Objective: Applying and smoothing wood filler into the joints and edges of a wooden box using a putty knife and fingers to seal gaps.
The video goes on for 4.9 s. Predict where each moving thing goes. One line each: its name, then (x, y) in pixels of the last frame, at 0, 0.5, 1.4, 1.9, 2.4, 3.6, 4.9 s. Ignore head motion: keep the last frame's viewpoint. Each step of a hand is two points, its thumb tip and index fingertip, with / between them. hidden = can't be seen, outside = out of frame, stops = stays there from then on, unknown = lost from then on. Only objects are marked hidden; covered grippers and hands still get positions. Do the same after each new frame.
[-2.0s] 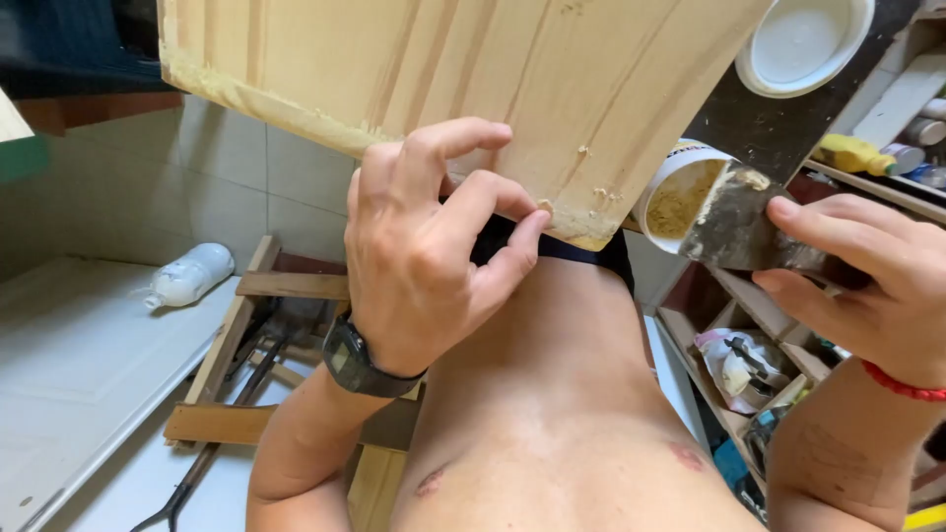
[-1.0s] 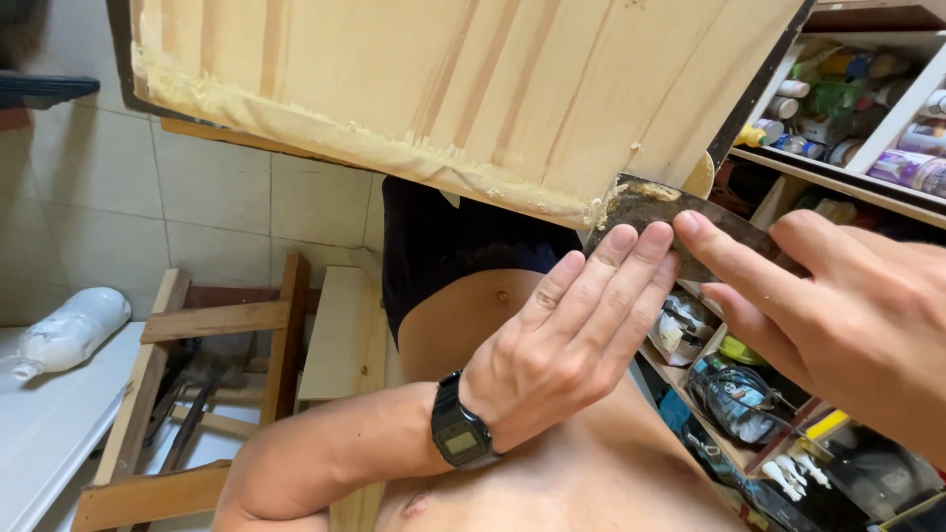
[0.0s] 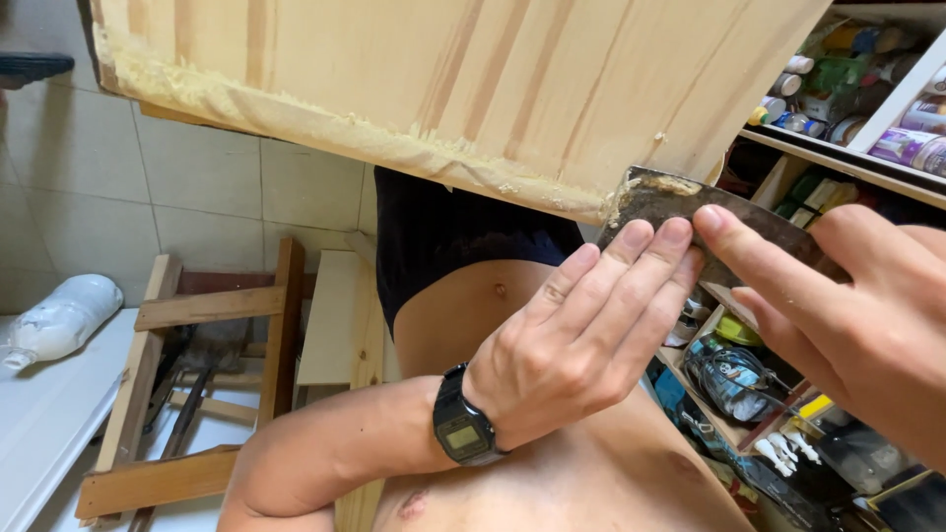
putty knife with wooden handle: (776, 259) (771, 263) (706, 319) (748, 345) (800, 255) (771, 203) (836, 252)
left hand: (659, 318)/(698, 254) (652, 316)/(697, 256) (633, 316)/(676, 277) (694, 449)/(728, 340) (868, 265)/outside (703, 225)/(902, 148) (890, 265)/outside
right hand: (746, 293)/(709, 206) (736, 301)/(713, 212) (675, 329)/(689, 266) (715, 366)/(729, 300) (858, 274)/(824, 246) (782, 217)/(747, 171) (830, 275)/(840, 249)

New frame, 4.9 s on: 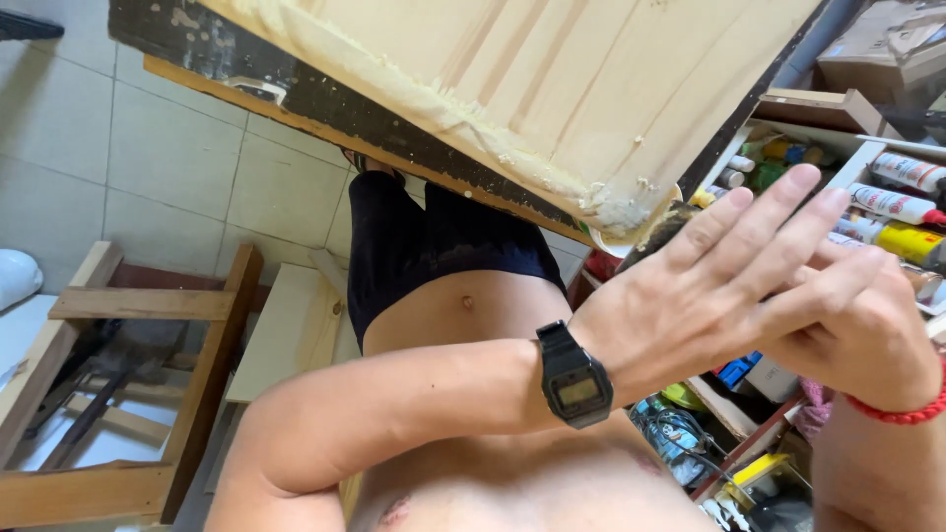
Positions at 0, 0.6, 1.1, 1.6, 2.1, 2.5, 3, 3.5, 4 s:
putty knife with wooden handle: (754, 273) (797, 187) (817, 340) (730, 264) (721, 257) (693, 235) (670, 238) (672, 254) (673, 248)
left hand: (792, 280)/(879, 249) (658, 350)/(625, 284) (604, 352)/(631, 313) (615, 337)/(585, 328) (612, 313)/(675, 280) (553, 296)/(632, 247) (541, 276)/(635, 253) (558, 285)/(644, 260) (544, 282)/(625, 240)
right hand: (749, 298)/(758, 278) (776, 233)/(830, 150) (701, 300)/outside (654, 338)/(685, 312) (670, 279)/(648, 231) (644, 270)/(635, 228) (656, 278)/(645, 213) (661, 276)/(668, 224) (645, 258)/(636, 226)

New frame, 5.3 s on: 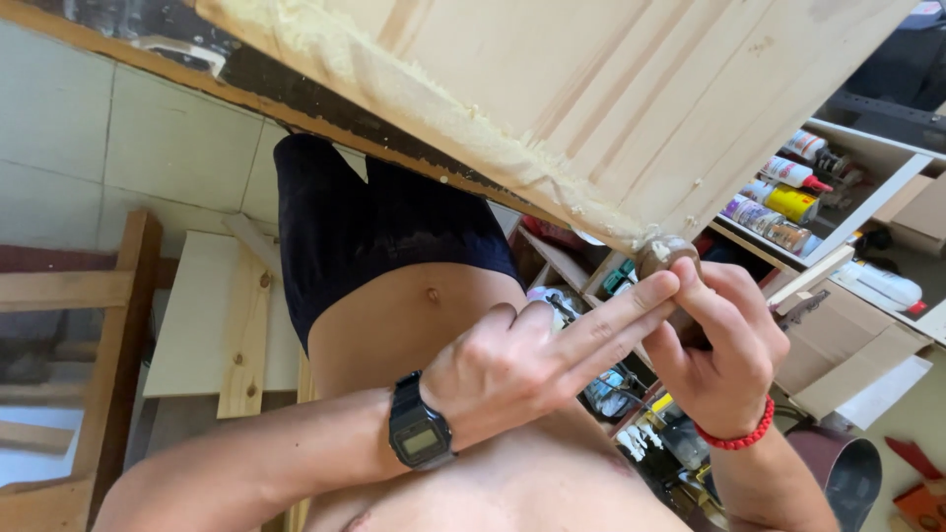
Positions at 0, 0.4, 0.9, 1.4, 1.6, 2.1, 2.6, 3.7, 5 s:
putty knife with wooden handle: (695, 303) (711, 302) (731, 282) (727, 286) (727, 293) (715, 301) (755, 351) (741, 426) (792, 358)
left hand: (581, 315)/(676, 293) (600, 328)/(686, 295) (568, 333)/(683, 286) (592, 327)/(673, 286) (576, 331)/(661, 292) (582, 348)/(657, 318) (531, 327)/(601, 310) (709, 387)/(726, 369) (859, 343)/(909, 308)
right hand: (650, 312)/(676, 271) (670, 317)/(690, 266) (686, 294)/(678, 258) (688, 295)/(676, 255) (671, 288)/(675, 261) (669, 301)/(690, 255) (801, 307)/(795, 269) (721, 390)/(684, 352) (879, 449)/(839, 409)

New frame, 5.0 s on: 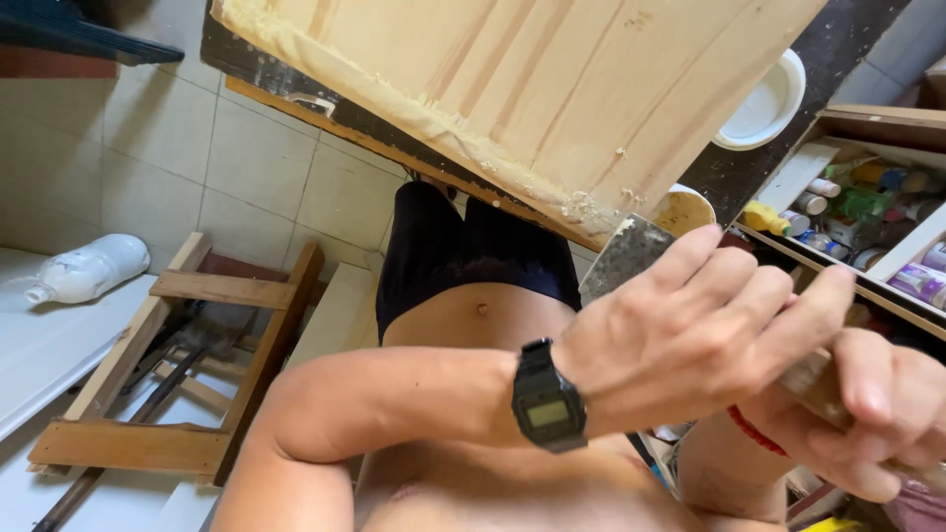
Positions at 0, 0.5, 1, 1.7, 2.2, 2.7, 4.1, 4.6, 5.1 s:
putty knife with wooden handle: (746, 347) (718, 310) (726, 329) (756, 282) (726, 309) (721, 288) (685, 338) (662, 319) (692, 306)
left hand: (789, 313)/(843, 270) (756, 257)/(742, 245) (741, 238)/(771, 242) (758, 188)/(777, 180) (722, 245)/(716, 270) (742, 202)/(739, 227) (719, 305)/(712, 294) (682, 277)/(673, 277) (707, 257)/(700, 271)
right hand: (883, 490)/(853, 445) (778, 383)/(801, 387) (856, 420)/(851, 412) (925, 327)/(938, 382) (779, 405)/(841, 439) (774, 360)/(868, 373) (711, 395)/(720, 351) (701, 391)/(694, 329) (756, 376)/(732, 314)

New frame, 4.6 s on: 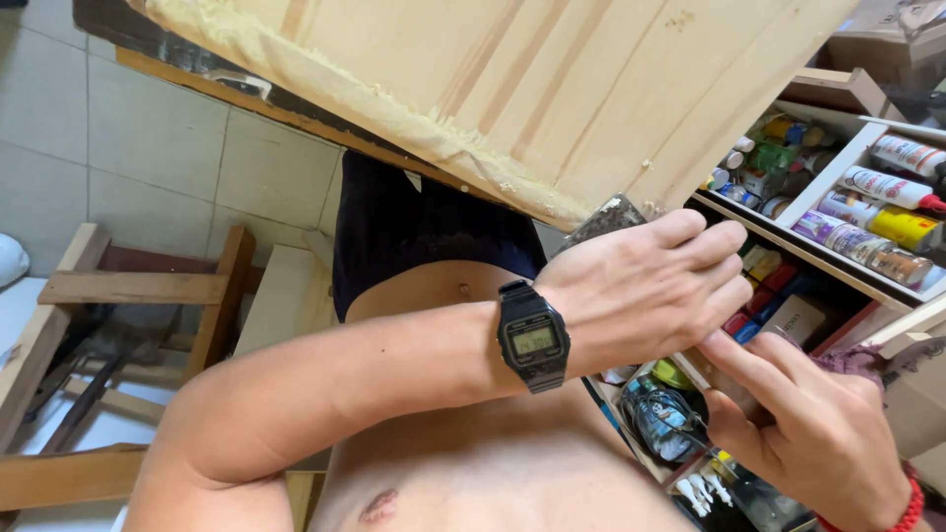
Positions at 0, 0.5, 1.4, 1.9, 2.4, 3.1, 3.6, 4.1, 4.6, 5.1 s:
putty knife with wooden handle: (683, 328) (711, 313) (726, 330) (700, 326) (714, 350) (666, 349) (661, 340) (670, 353) (654, 363) (656, 343)
left hand: (715, 295)/(702, 292) (741, 275)/(731, 288) (773, 299)/(757, 314) (730, 288)/(707, 307) (755, 310)/(736, 329) (699, 319)/(689, 328) (688, 307)/(676, 301) (708, 329)/(705, 317) (694, 335)/(682, 335) (687, 310)/(668, 315)
right hand: (716, 391)/(707, 331) (765, 372)/(740, 314) (776, 400)/(767, 327) (746, 403)/(728, 327) (756, 423)/(755, 355) (687, 439)/(690, 374) (680, 427)/(680, 354) (683, 437)/(694, 377) (673, 442)/(672, 377) (676, 423)/(671, 355)

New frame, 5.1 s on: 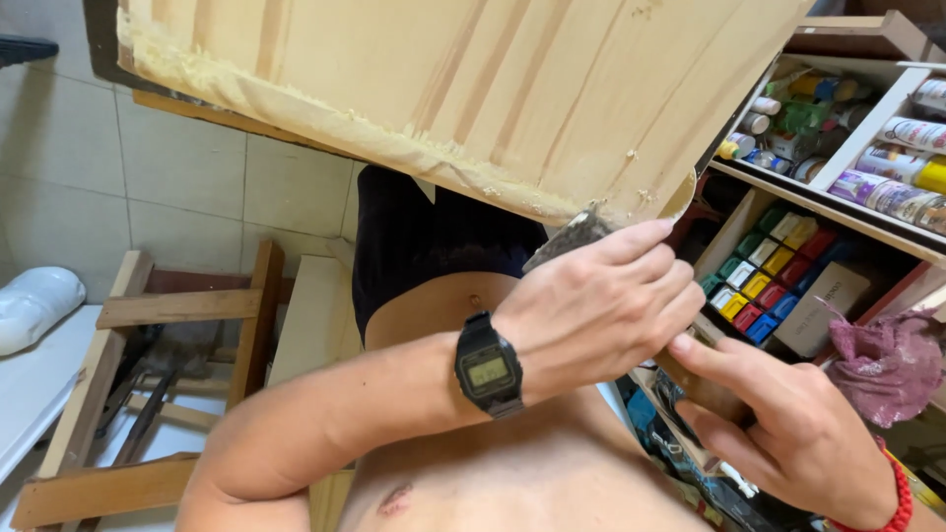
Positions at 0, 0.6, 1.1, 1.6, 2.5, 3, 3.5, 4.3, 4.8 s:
putty knife with wooden handle: (658, 332) (667, 325) (684, 339) (680, 319) (743, 299) (776, 256) (776, 237) (751, 239) (755, 251)
left hand: (681, 298)/(666, 305) (689, 295)/(691, 304) (702, 311)/(697, 323) (705, 284)/(702, 296) (603, 301)/(607, 252) (603, 268)/(630, 229) (585, 295)/(630, 245) (674, 345)/(701, 226) (312, 185)/(198, 33)
right hand: (688, 412)/(677, 343) (715, 416)/(705, 345) (725, 427)/(709, 356) (720, 399)/(708, 336) (739, 365)/(773, 302) (779, 325)/(805, 253) (777, 298)/(790, 241) (735, 302)/(750, 248) (691, 311)/(747, 266)

